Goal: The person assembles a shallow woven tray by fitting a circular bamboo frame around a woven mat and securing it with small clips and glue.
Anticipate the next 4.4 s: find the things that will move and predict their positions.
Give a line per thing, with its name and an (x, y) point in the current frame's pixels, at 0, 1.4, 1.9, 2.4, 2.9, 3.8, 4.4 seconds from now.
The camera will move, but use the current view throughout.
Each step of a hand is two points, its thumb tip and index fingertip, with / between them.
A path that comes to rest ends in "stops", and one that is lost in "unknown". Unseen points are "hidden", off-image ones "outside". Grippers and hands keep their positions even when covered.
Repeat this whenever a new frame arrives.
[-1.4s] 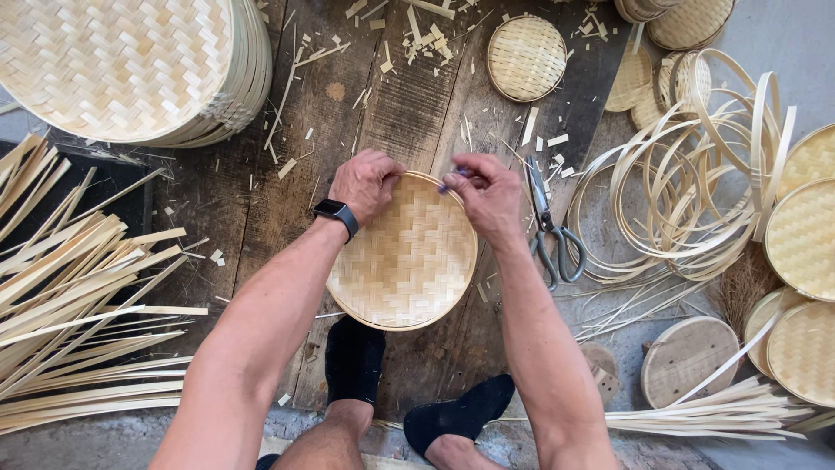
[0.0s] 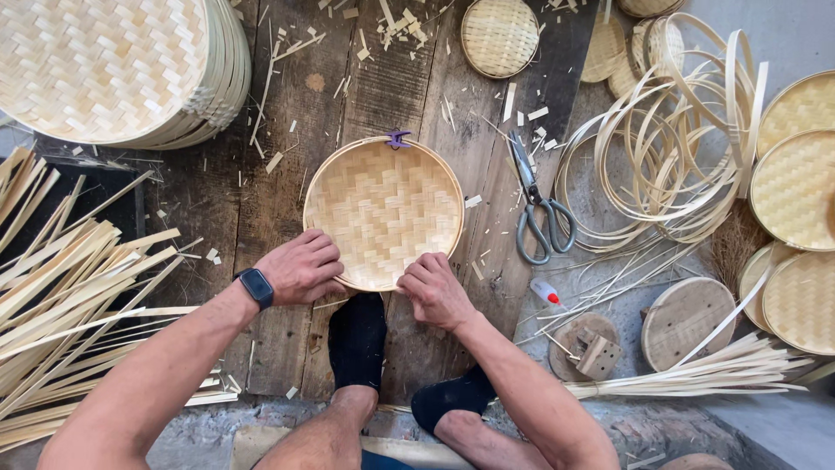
shallow woven bamboo tray: (384, 214) (384, 207) (387, 198) (384, 192) (386, 191) (392, 196) (389, 198)
left hand: (337, 286)/(333, 272) (352, 276)/(336, 267) (366, 276)/(355, 262) (355, 267)/(342, 254) (353, 263)/(348, 254) (367, 273)/(350, 256) (371, 271)/(354, 258)
right hand: (404, 292)/(402, 285) (402, 283)/(417, 271) (396, 278)/(387, 271) (413, 268)/(410, 260) (398, 268)/(405, 261) (408, 237)/(417, 226) (388, 123)/(417, 125)

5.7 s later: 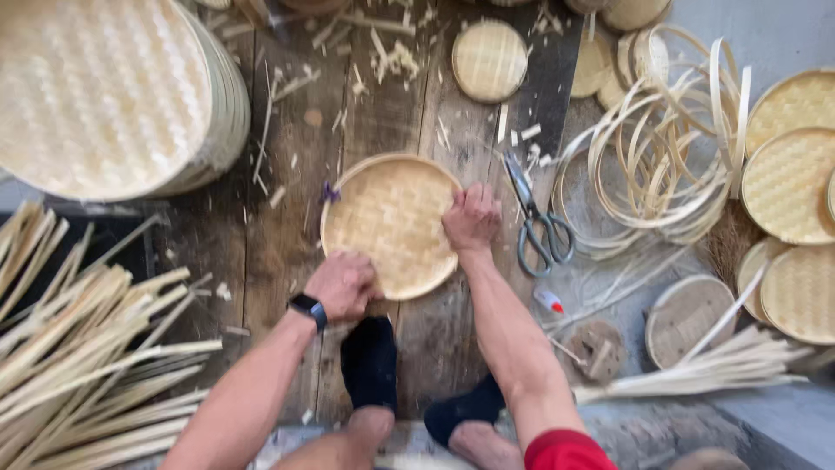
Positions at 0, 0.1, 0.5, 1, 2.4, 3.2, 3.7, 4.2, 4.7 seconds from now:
shallow woven bamboo tray: (393, 227) (392, 229) (390, 218) (391, 225) (401, 256) (390, 213) (386, 213) (388, 224) (377, 222)
left hand: (378, 292)/(366, 285) (379, 294)/(367, 285) (379, 295)/(368, 288) (363, 288)/(363, 276) (387, 320)/(374, 307) (379, 289)/(370, 285) (353, 287)/(366, 281) (390, 300)/(386, 290) (369, 304)/(367, 297)
right hand: (456, 191)/(465, 194) (454, 191)/(464, 196) (406, 299)/(418, 280) (415, 291)/(424, 279) (425, 311)/(444, 299) (402, 290)/(413, 281) (468, 268)/(475, 253) (414, 298)/(426, 281) (404, 304)/(409, 286)

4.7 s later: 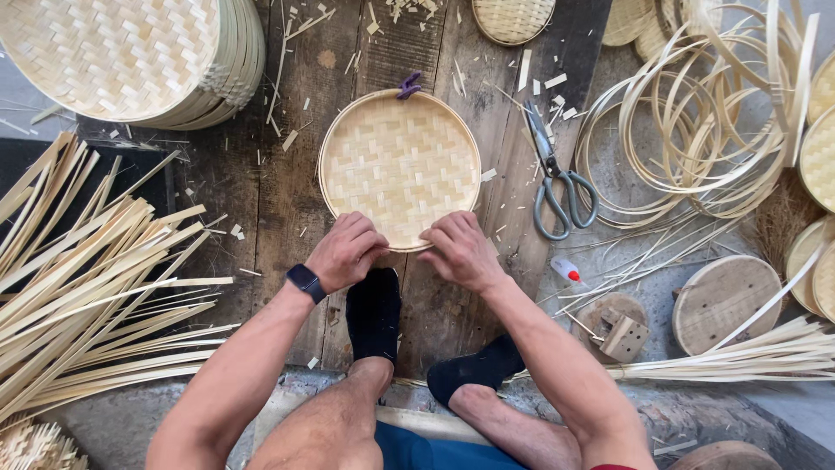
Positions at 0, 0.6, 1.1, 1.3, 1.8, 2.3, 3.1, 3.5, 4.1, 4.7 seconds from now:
shallow woven bamboo tray: (399, 170) (402, 165) (400, 174) (399, 173) (396, 181) (370, 173) (397, 178) (404, 174) (399, 182) (403, 184)
small purple clip: (408, 86) (408, 86) (408, 86) (408, 86) (408, 86) (436, 199) (468, 243) (481, 260) stops
right hand: (420, 256)/(426, 238) (418, 243)/(428, 239) (437, 246)/(440, 237) (439, 243)/(438, 235) (479, 212)/(492, 190) (452, 226)/(430, 213) (453, 246)/(437, 230) (432, 254)/(445, 238) (430, 257)/(444, 238) (418, 265)/(428, 250)

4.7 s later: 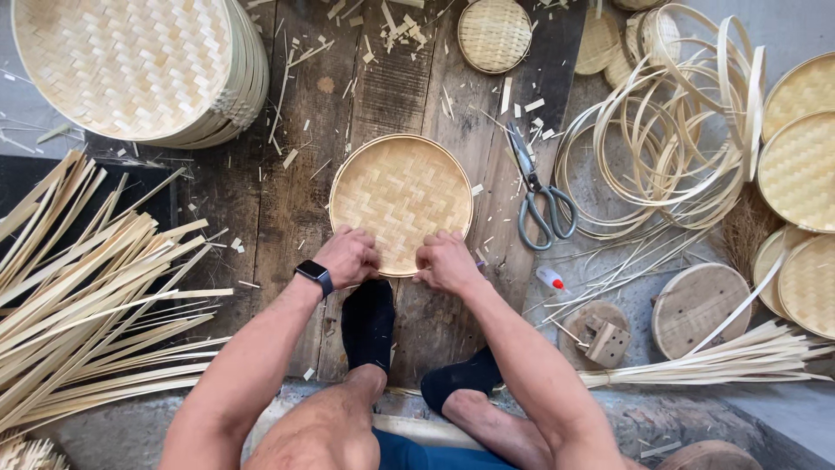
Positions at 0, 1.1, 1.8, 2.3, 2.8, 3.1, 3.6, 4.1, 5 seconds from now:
shallow woven bamboo tray: (401, 205) (401, 212) (412, 205) (424, 211) (430, 238) (417, 250) (445, 286) (579, 266) (573, 250)
left hand: (374, 271)/(371, 264) (364, 168)/(358, 148) (356, 182)/(349, 167) (357, 218)/(354, 200) (396, 257)/(403, 228) (421, 268)/(426, 252) (453, 285)/(454, 273) (504, 120)/(518, 82) (490, 124)/(478, 148)
right hand: (416, 281)/(424, 267) (416, 145)/(427, 141) (433, 124)/(440, 124) (494, 206)/(493, 194) (469, 252)/(466, 219) (448, 266)/(448, 247) (464, 277)/(462, 258) (791, 304)/(816, 211) (750, 259)/(727, 211)

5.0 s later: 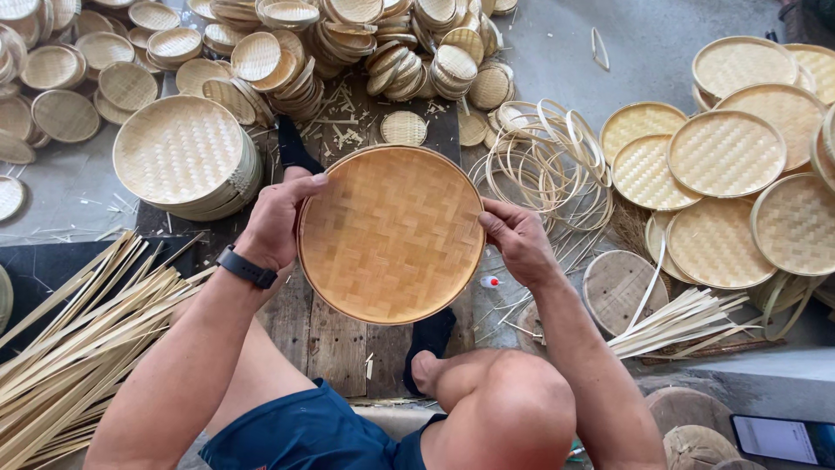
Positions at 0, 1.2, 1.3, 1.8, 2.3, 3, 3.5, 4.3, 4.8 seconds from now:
shallow woven bamboo tray: (391, 234) (374, 286) (373, 284) (380, 284) (384, 283) (370, 269) (373, 265) (375, 271) (381, 266)
left hand: (318, 173)/(320, 187) (376, 299)/(374, 278) (376, 289)/(374, 276) (371, 277)/(372, 263) (334, 275)/(332, 262) (343, 321)/(343, 307) (361, 317)/(355, 315) (384, 324)/(377, 321) (346, 296)/(330, 290)
right hand: (481, 215)/(469, 200) (389, 292)/(380, 275) (388, 287)/(382, 274) (390, 272)/(383, 259) (412, 255)/(424, 230) (389, 319)/(387, 314) (379, 319)/(387, 312) (393, 324)/(401, 306) (445, 304)/(453, 307)

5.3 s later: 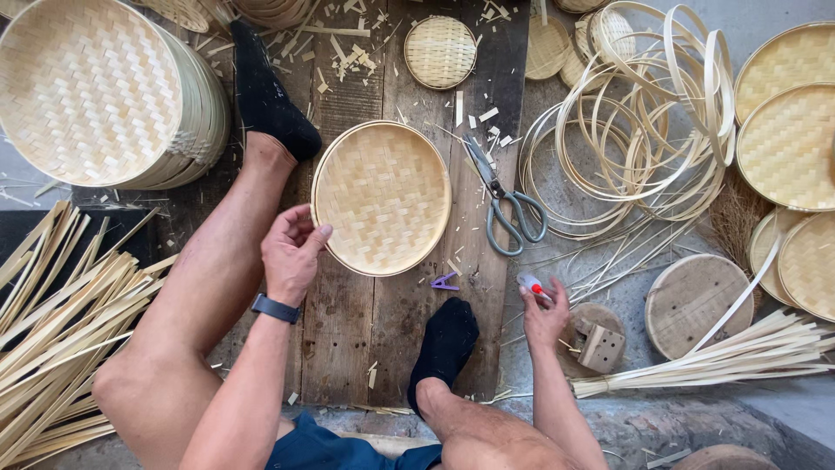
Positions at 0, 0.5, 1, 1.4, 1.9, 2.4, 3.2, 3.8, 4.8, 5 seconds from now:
shallow woven bamboo tray: (382, 198) (417, 190) (423, 191) (424, 194) (436, 187) (368, 208) (409, 196) (390, 172) (460, 225) (458, 242)
small glue bottle with red cap: (531, 285) (463, 247) (452, 234) (466, 240) (445, 216) (463, 238) (420, 250) (433, 248) (380, 256) (390, 273)
left hand: (326, 226)/(313, 207) (411, 227)/(396, 188) (417, 233)/(404, 193) (420, 238)/(407, 198) (426, 243)/(417, 202) (325, 236)/(319, 205) (351, 240)/(348, 217) (357, 227)/(359, 212) (409, 220)/(434, 203) (410, 226)/(436, 209)
right hand: (524, 290)/(555, 278) (461, 255)/(468, 235) (449, 239)/(454, 220) (461, 244)/(467, 226) (440, 219)/(450, 204) (462, 245)/(465, 226) (414, 256)/(413, 238) (428, 260)/(425, 232) (373, 270)/(374, 223) (367, 271)/(369, 246)

